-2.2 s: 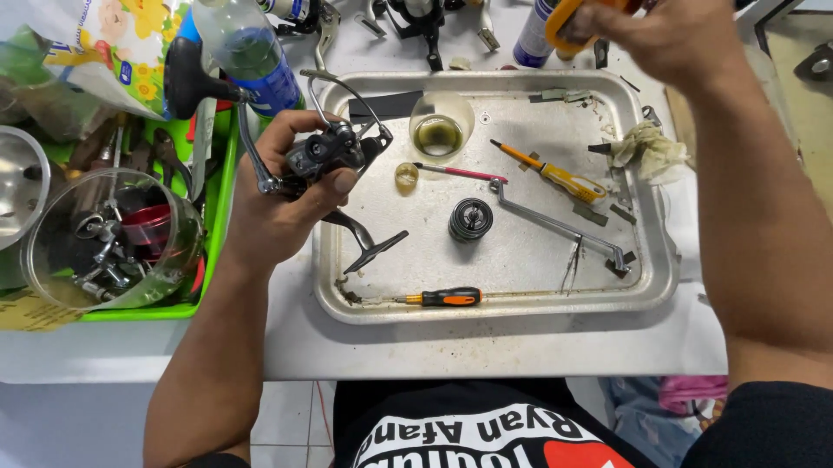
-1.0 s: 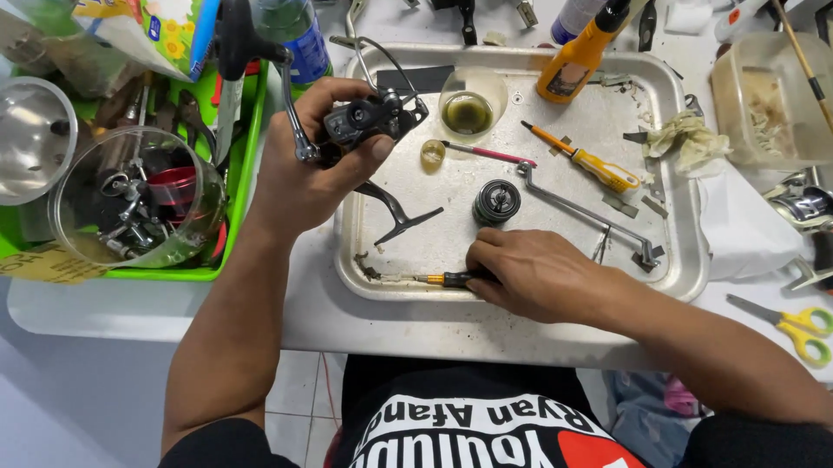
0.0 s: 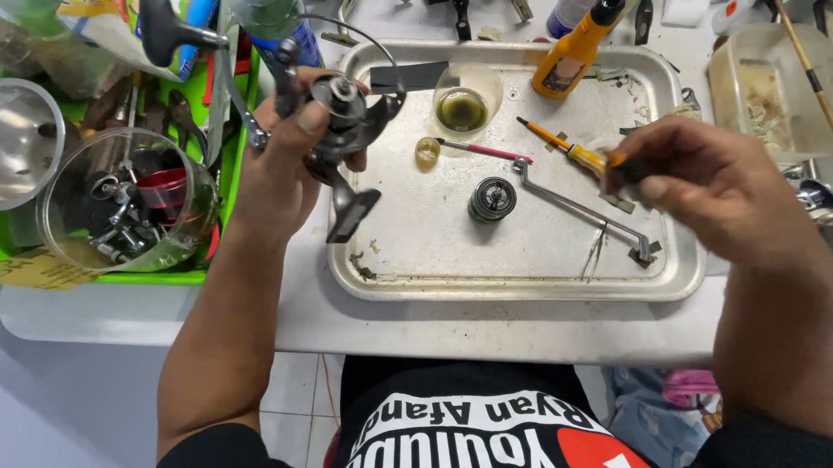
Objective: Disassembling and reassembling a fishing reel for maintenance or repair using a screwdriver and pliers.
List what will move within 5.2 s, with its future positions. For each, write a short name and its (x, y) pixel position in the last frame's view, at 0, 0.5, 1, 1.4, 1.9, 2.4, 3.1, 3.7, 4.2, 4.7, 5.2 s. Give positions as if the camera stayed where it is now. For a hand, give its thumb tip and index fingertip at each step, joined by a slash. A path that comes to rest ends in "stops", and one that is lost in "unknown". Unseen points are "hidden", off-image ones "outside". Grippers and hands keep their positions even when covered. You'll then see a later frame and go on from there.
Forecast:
black spinning fishing reel: (333, 120) (335, 119) (388, 213) (431, 255) (426, 264) (432, 264) (442, 266) (444, 268) (442, 267) (437, 272) (413, 252)
black and orange screwdriver: (633, 169) (745, 138) (716, 95) (504, 194) (489, 205) (477, 211) (490, 219) (500, 224) (515, 209) (509, 213) (608, 136)
crumpled stained rag: (681, 135) (678, 136) (646, 97) (461, 196) (448, 212) (448, 210) (455, 226) (458, 222) (449, 204) (433, 191) (550, 149)
left hand: (325, 113)/(353, 100) (284, 87)/(373, 114) (397, 153)/(414, 146) (454, 202)/(467, 197) (446, 214)/(463, 216) (461, 217)/(448, 236) (464, 224)/(445, 245) (468, 231)/(463, 244) (468, 226)/(480, 231) (467, 222)/(485, 170) (425, 185)/(439, 92)
right hand: (641, 189)/(618, 163) (699, 146)/(721, 115) (662, 106)/(674, 82) (490, 204)/(486, 165) (484, 212)/(471, 187) (476, 215)/(483, 204) (484, 218)/(479, 217) (486, 228)/(489, 224) (474, 230)/(481, 175) (471, 229)/(465, 202) (579, 150)/(575, 122)

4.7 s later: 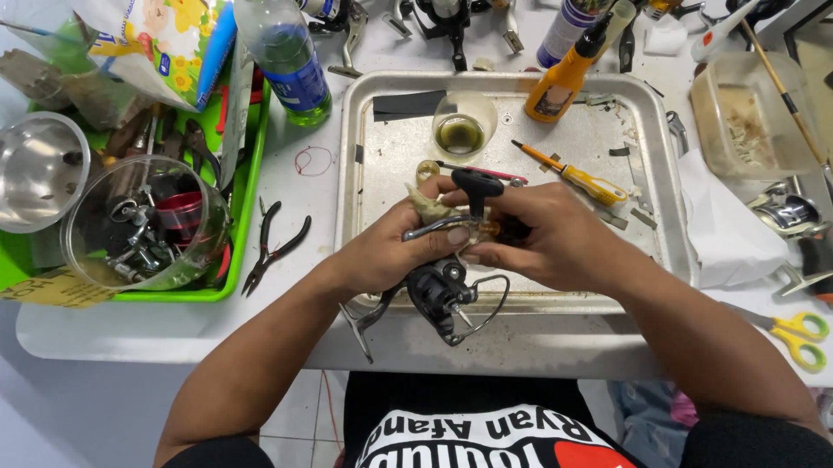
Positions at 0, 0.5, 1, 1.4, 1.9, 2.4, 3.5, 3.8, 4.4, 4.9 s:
black spinning fishing reel: (440, 286) (417, 267) (393, 231) (393, 189) (416, 202) (435, 212) (432, 219) (435, 220) (444, 219) (443, 237)
black and orange screwdriver: (505, 227) (593, 157) (731, 57) (688, 79) (690, 91) (604, 174) (560, 228) (553, 227) (575, 243) (536, 239)
crumpled stained rag: (436, 208) (540, 170) (691, 100) (656, 118) (618, 135) stops
left hand: (468, 238)/(484, 190) (429, 204)/(439, 119) (374, 153)/(391, 102) (355, 129)/(400, 129) (403, 175)/(432, 157) (455, 242)/(447, 185) (445, 210)/(445, 169) (441, 214)/(450, 168) (448, 233)/(439, 175) (446, 274)/(400, 169)
right hand: (471, 244)/(465, 219) (571, 170)/(566, 144) (700, 59)/(699, 64) (665, 92)/(667, 87) (638, 102)/(686, 87) (582, 189)/(584, 152) (540, 248)/(547, 205) (529, 246)/(542, 209) (546, 259)/(561, 222) (515, 261)/(524, 243)

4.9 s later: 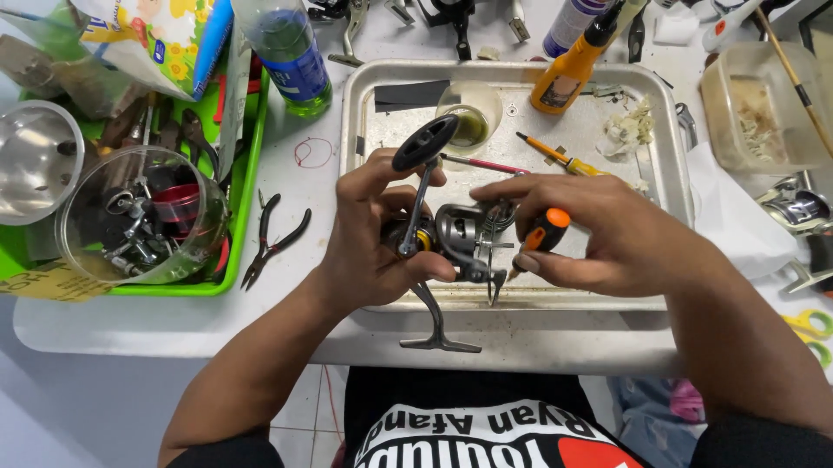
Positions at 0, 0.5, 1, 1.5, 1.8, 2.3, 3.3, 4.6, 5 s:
black spinning fishing reel: (445, 234) (435, 247) (436, 238) (436, 225) (431, 226) (450, 246) (434, 239) (424, 201) (430, 219)
black and orange screwdriver: (541, 237) (573, 237) (565, 250) (544, 250) (551, 231) (547, 234) (556, 245) (553, 266) (607, 233)
left hand: (448, 272)/(401, 165) (447, 324)/(413, 177) (463, 281)/(408, 177) (445, 279)/(411, 186) (426, 304)/(395, 178) (451, 314)/(415, 208) (443, 326)/(411, 203) (412, 236)/(426, 169) (444, 266)/(437, 188)
right hand: (519, 259)/(529, 240) (558, 256)/(548, 239) (545, 268)/(542, 253) (519, 267)/(523, 251) (542, 242)/(525, 233) (533, 246)/(524, 240) (539, 259)/(525, 252) (538, 284)/(526, 274) (580, 255)/(597, 206)

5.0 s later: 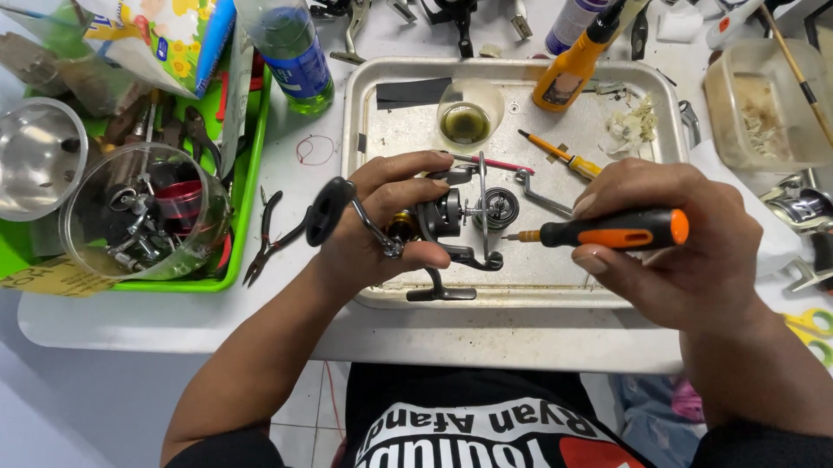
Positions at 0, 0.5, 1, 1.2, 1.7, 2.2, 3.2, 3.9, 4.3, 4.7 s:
black spinning fishing reel: (432, 217) (436, 219) (439, 224) (438, 224) (438, 222) (436, 223) (451, 231) stops
black and orange screwdriver: (609, 231) (600, 245) (554, 246) (552, 246) (544, 241) (599, 233) (531, 244) (528, 238) stops
left hand: (446, 264)/(440, 186) (462, 250)/(447, 190) (465, 277)/(449, 197) (467, 276)/(451, 198) (465, 270)/(448, 198) (463, 267)/(447, 202) (476, 267)/(466, 211) stops
right hand: (582, 253)/(599, 204) (568, 256)/(592, 218) (525, 258)/(541, 222) (523, 257)/(540, 223) (524, 261)/(523, 220) (598, 256)/(577, 211) (507, 248)/(513, 228) (504, 242)/(509, 227) stops

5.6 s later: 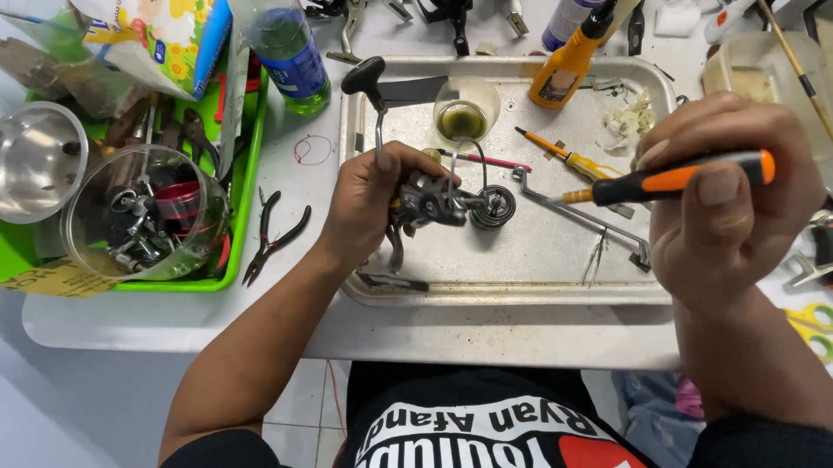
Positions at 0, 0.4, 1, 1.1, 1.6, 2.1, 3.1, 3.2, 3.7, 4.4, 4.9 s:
black spinning fishing reel: (427, 202) (430, 197) (433, 199) (433, 200) (432, 205) (379, 155) (394, 172) (395, 171) (422, 189) (441, 205) (440, 204)
black and orange screwdriver: (672, 181) (543, 197) (520, 210) (521, 209) (518, 208) (473, 229) (612, 103) (610, 102) (612, 98) (517, 210) (535, 206)
black reel spool: (492, 207) (492, 207) hidden hidden hidden (490, 196) (583, 111) (583, 111) (583, 119) stops
left hand: (392, 158)/(438, 177) (380, 154)/(436, 174) (387, 163)/(439, 173) (387, 164)/(439, 172) (382, 169)/(433, 169) (301, 120)/(376, 127) (328, 128)/(389, 145) (330, 129)/(391, 146) (373, 146)/(425, 164) (404, 165)/(451, 181) (404, 163)/(451, 179)
right hand: (705, 173)/(663, 158) (490, 199)/(497, 191) (471, 215)/(479, 188) (473, 213)/(479, 194) (478, 206)/(483, 204) (467, 233)/(462, 220) (566, 123)/(598, 80) (568, 118)/(601, 81) (554, 115)/(581, 82) (474, 215)/(471, 188) (485, 212)/(486, 183)

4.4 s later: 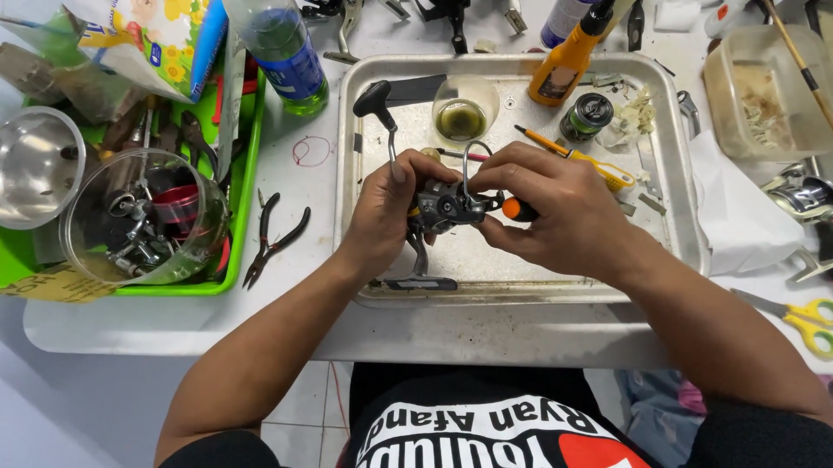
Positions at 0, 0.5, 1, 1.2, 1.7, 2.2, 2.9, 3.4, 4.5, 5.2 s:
black spinning fishing reel: (442, 205) (442, 204) (415, 180) (417, 181) (419, 186) (416, 189) (415, 187) (416, 188) (405, 251) (413, 225)
black and orange screwdriver: (519, 209) (537, 205) (539, 187) (514, 200) (507, 204) (556, 124) (513, 103) (509, 100) (514, 95) (523, 275)
left hand: (405, 166)/(452, 181) (405, 164)/(452, 179) (367, 137)/(424, 156) (364, 137)/(425, 156) (363, 140)/(425, 159) (354, 134)/(430, 156) (353, 136)/(419, 160) (353, 137)/(420, 162) (335, 241)/(425, 220) (350, 222)/(421, 189)
right hand: (475, 216)/(472, 188) (487, 212)/(488, 183) (526, 195)/(518, 179) (519, 208)/(518, 197) (516, 217)/(515, 205) (544, 136)/(547, 117) (520, 107)/(526, 100) (514, 112)/(527, 105) (508, 107)/(535, 92) (479, 252)/(484, 228)

